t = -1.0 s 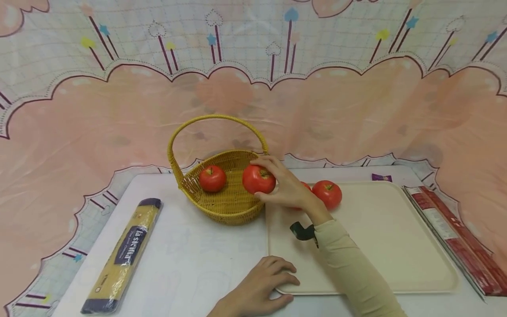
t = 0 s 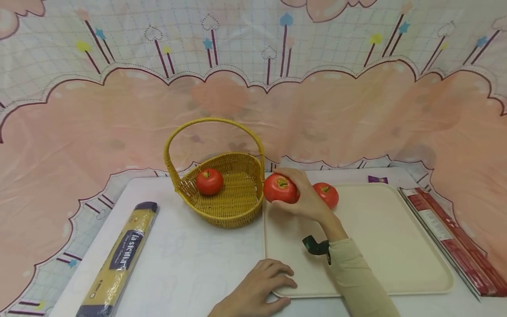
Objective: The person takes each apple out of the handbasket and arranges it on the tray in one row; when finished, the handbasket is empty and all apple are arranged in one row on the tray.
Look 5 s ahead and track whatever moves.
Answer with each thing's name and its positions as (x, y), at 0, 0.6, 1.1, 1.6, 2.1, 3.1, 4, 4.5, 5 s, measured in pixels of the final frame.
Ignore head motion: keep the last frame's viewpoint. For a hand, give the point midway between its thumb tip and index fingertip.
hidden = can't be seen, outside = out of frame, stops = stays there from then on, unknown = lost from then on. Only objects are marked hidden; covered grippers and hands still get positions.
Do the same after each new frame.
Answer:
red apple: (280, 189) (291, 192) (300, 189) (309, 186) (319, 182) (334, 178) (346, 180) (349, 182) (349, 186)
right hand: (268, 187) (278, 189) (289, 185) (297, 181) (306, 177) (324, 171) (335, 171) (339, 174) (341, 178)

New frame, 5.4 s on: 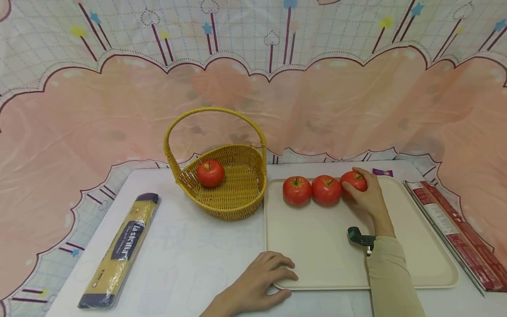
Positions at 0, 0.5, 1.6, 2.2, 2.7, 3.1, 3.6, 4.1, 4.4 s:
right hand: (344, 174) (346, 175) (338, 166) (313, 163) (293, 167) (273, 171) (253, 168) (236, 162) (232, 158)

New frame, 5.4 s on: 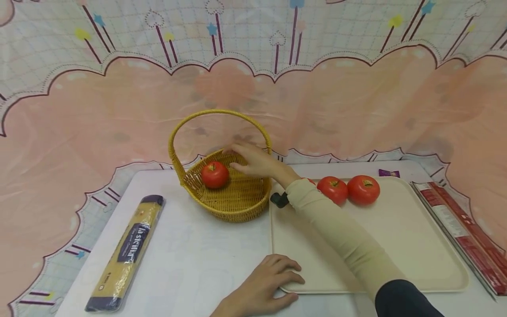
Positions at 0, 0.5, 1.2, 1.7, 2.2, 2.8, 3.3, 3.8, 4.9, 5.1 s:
red apple: (215, 175) (215, 175) (215, 175) (215, 175) (214, 175) (215, 174) (214, 168) (220, 167) (234, 165) (237, 166)
right hand: (222, 159) (218, 158) (215, 158) (211, 163) (208, 170) (207, 172) (205, 164) (209, 163) (222, 162) (225, 163)

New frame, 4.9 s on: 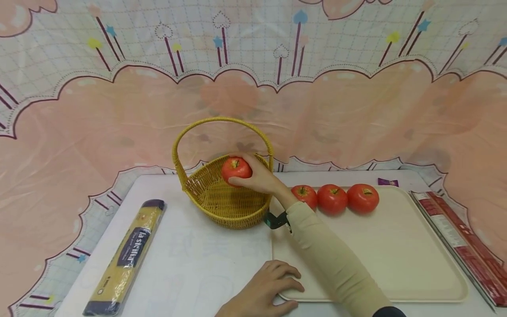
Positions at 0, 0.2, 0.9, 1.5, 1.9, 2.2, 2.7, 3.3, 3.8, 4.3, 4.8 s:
red apple: (236, 171) (239, 171) (247, 180) (254, 186) (259, 188) (264, 189) (274, 191) (291, 190) (308, 186) (316, 184) (323, 182)
right hand: (225, 167) (227, 168) (236, 177) (243, 183) (248, 184) (254, 185) (264, 187) (282, 187) (299, 181) (307, 179) (315, 176)

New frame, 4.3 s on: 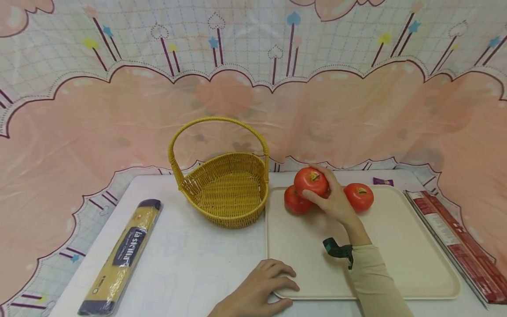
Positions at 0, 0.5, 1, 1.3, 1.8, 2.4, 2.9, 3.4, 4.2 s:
red apple: (311, 183) (318, 181) (330, 177) (340, 174) (360, 175) (370, 177) (380, 179) (386, 181) (389, 190)
right hand: (302, 178) (310, 175) (323, 170) (334, 167) (353, 166) (364, 168) (375, 169) (382, 173) (385, 179)

